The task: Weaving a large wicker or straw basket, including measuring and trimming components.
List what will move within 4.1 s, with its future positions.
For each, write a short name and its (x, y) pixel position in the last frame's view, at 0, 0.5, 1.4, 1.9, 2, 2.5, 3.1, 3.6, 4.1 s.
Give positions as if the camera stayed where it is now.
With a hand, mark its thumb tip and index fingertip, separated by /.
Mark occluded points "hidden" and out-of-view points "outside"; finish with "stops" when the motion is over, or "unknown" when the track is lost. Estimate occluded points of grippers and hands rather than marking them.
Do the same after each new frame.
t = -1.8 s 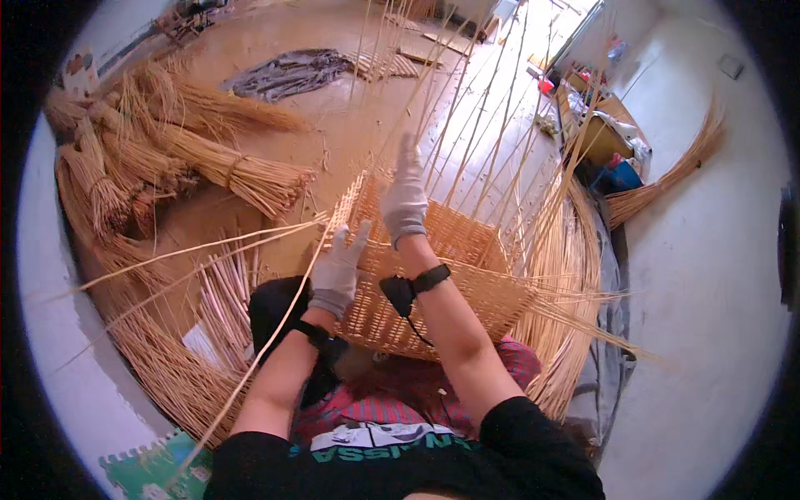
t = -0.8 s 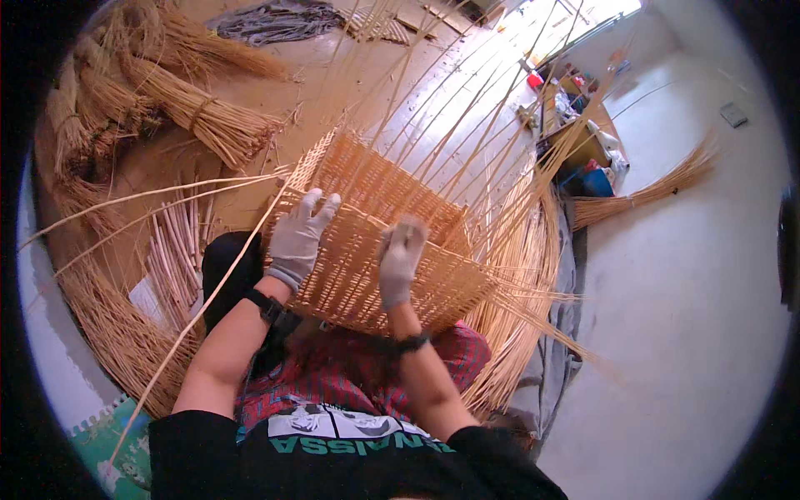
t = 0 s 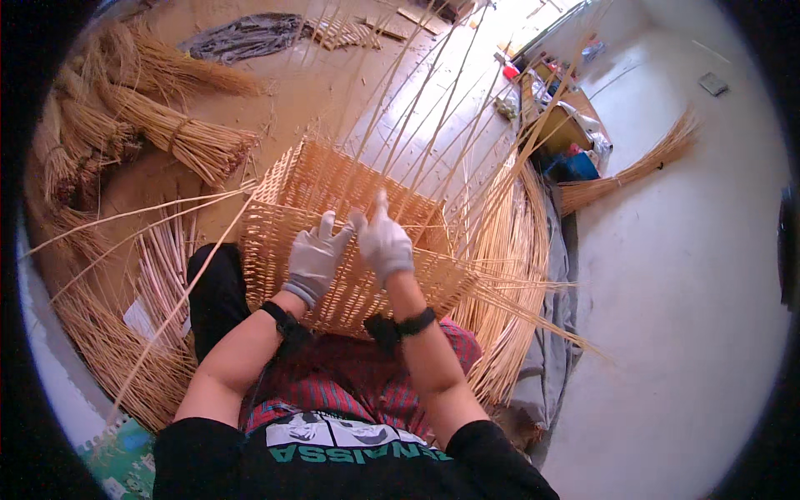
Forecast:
long wicker strand: (419, 229) (450, 258) hidden hidden hidden hidden hidden hidden hidden
long wicker strand: (144, 229) (144, 229) (136, 239) (320, 332) (362, 231) (370, 215) (370, 127) (432, 248) hidden
left hand: (329, 242)/(353, 218) (383, 259)/(406, 228) (260, 224)/(256, 209) (252, 205)/(254, 193) (262, 208)/(258, 189) (269, 193)/(258, 199) (296, 237)/(320, 207) (353, 253)/(379, 228) (238, 217)/(233, 206)
right hand: (376, 215)/(387, 191) (424, 214)/(441, 195) (205, 235)/(204, 187) (275, 256)/(266, 239) (312, 230)/(306, 221) (334, 192)/(355, 164) (355, 176)/(367, 141) (410, 201)/(421, 179) (204, 265)/(201, 211)

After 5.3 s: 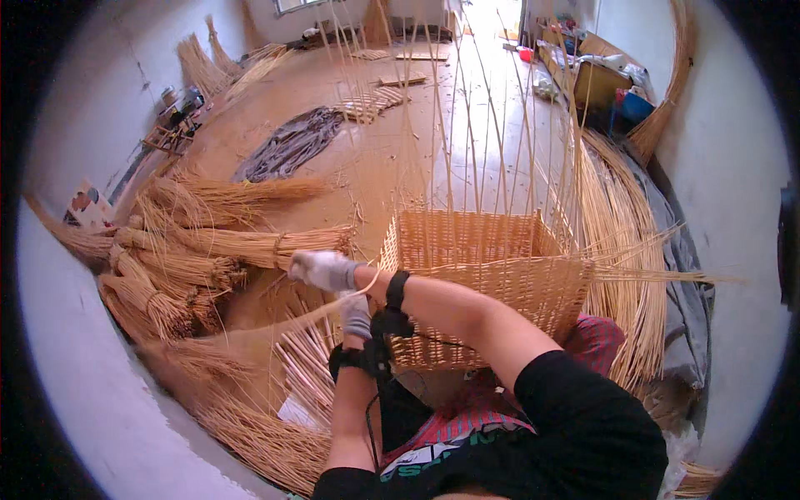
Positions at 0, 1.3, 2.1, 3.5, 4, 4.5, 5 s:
rectangular wicker basket: (481, 281) (469, 289) (475, 285) (473, 265) (463, 242) (456, 234) (444, 251)
long wicker strand: (294, 265) (479, 267) (538, 265) hidden hidden hidden hidden
long wicker strand: (288, 325) (435, 351) (399, 393) (417, 113) (421, 108) (428, 108) (408, 117)
left hand: (354, 276)/(355, 273) (402, 299)/(401, 267) (465, 289)/(468, 262) (365, 210)/(378, 212) (365, 187)/(380, 192) (362, 187)/(379, 190) (367, 182)/(380, 185)
right hand: (296, 273)/(293, 269) (447, 245)/(444, 241) (514, 266)/(521, 241) (394, 233)/(387, 210) (389, 216)/(386, 187) (388, 223)/(387, 189) (388, 216)/(386, 185)

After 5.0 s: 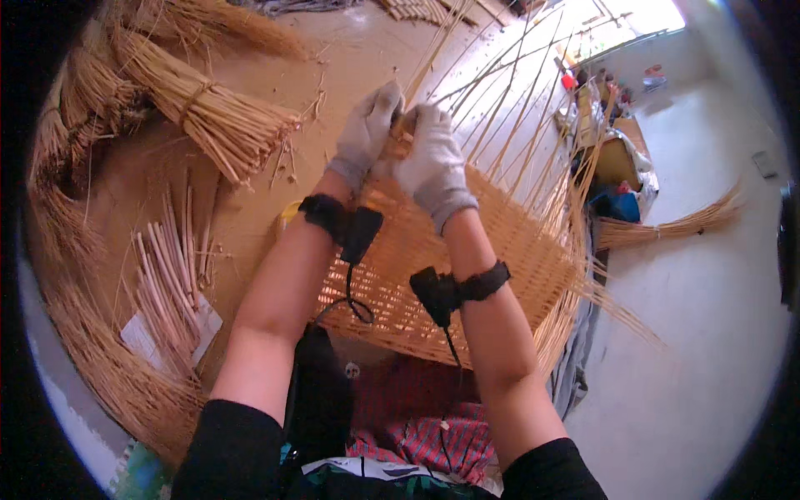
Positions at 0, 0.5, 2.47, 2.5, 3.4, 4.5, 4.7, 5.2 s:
rectangular wicker basket: (431, 262) (460, 272) (447, 286) (450, 286) (456, 315) (431, 293) (428, 291) (420, 290)
long wicker strand: (512, 62) (514, 68) (498, 211) (501, 214) (524, 261) hidden hidden hidden
left hand: (390, 90)/(401, 106) (412, 136)/(401, 121) (414, 156)/(411, 135) (416, 158)/(414, 137) (430, 238)/(470, 203) (321, 275)/(295, 248) (317, 252)/(293, 227) (300, 240)/(281, 227)
right hand: (386, 160)/(416, 117) (405, 171)/(422, 129) (479, 182)/(465, 176) (477, 187)/(464, 182) (499, 214)/(494, 206) (329, 372)/(328, 359) (325, 374)/(326, 362) (335, 371)/(333, 361)

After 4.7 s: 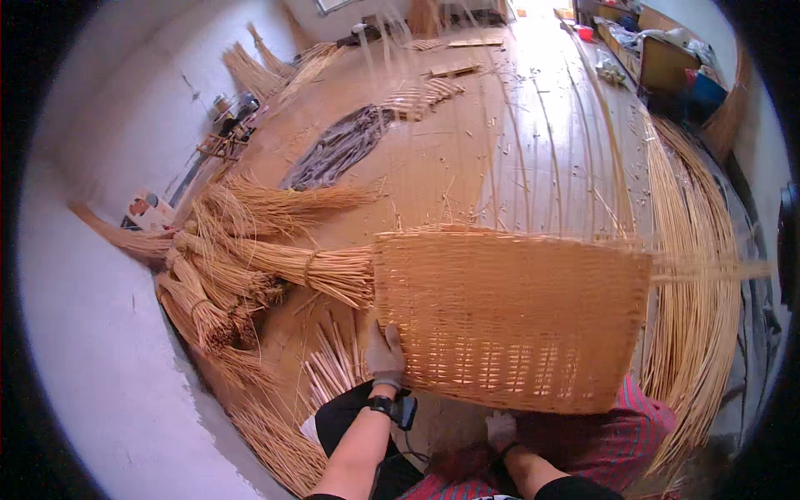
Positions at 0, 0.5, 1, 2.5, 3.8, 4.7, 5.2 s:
rectangular wicker basket: (506, 322) (510, 325) (490, 318) (509, 354) (509, 354) (509, 330) (505, 337)
blue tape measure: hidden hidden (459, 436) (495, 408) (525, 443) (460, 428) (462, 431)
red and black pruning shears: hidden hidden hidden hidden (663, 445) (617, 342) (619, 345)
left hand: (392, 326)/(378, 316) (385, 323)/(377, 320) (361, 347)/(355, 342) (501, 381)/(506, 388) (529, 418)/(537, 417) (460, 393)/(472, 407) (461, 404)/(468, 410)
right hand: (485, 431)/(485, 421) (480, 424)/(480, 416) (458, 446)/(450, 433) (569, 462)/(573, 465) (642, 451)/(664, 433) (599, 343)/(599, 346) (604, 340)/(600, 345)

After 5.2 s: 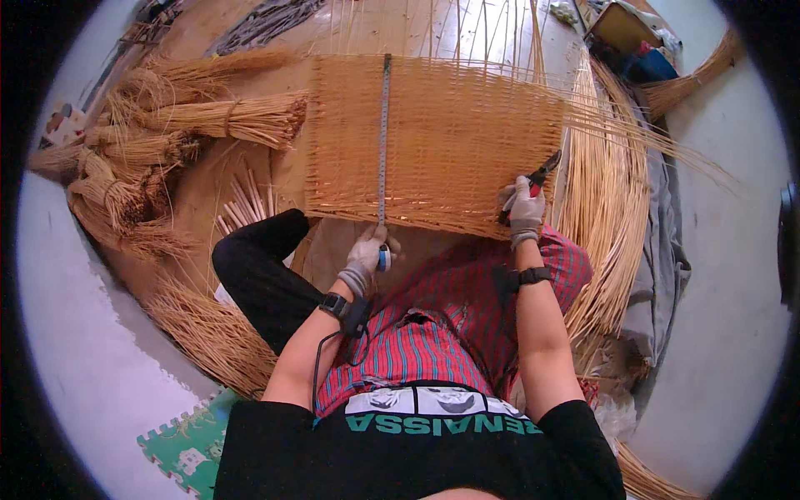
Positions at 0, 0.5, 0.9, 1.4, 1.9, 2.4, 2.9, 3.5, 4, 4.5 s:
blue tape measure: (384, 257) (387, 260) (346, 250) (340, 253) (343, 255) (380, 267) (382, 265) (386, 266) (401, 271) (410, 265)
left hand: (382, 225)/(389, 235) (389, 232)/(397, 238) (342, 214)/(355, 227) (334, 222)/(340, 225) (338, 223)/(344, 229) (378, 236)/(385, 241) (385, 232)/(388, 236) (386, 234)/(391, 237) (404, 239)/(412, 247) (413, 235)/(415, 241)

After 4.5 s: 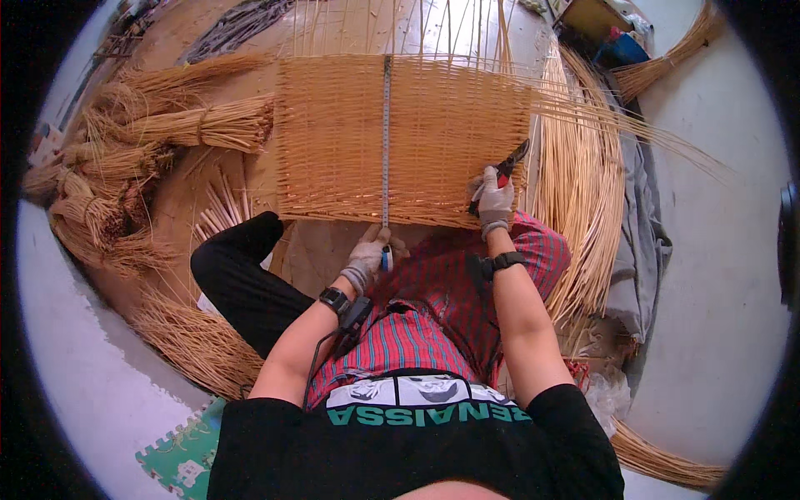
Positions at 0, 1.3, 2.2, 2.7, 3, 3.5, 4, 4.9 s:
rectangular wicker basket: (402, 140) (370, 193) (373, 182) (380, 184) (380, 185) (386, 183) (381, 187) (391, 185)
red and black pruning shears: (504, 171) (393, 135) (405, 146) (442, 147) (446, 156) (480, 154) (514, 155) (522, 154)
left hand: (387, 227)/(390, 233) (446, 203)/(441, 175) (470, 183)/(470, 176) (494, 193)/(493, 179) (499, 190)/(498, 187) (515, 189)/(515, 180) (536, 200)/(536, 192) (521, 204)/(526, 195)
right hand: (490, 166)/(485, 174) (422, 141)/(416, 110) (413, 125)/(415, 124) (452, 124)/(454, 124) (470, 135)/(472, 131) (489, 131)/(486, 128) (532, 135)/(529, 131) (551, 144)/(542, 127)

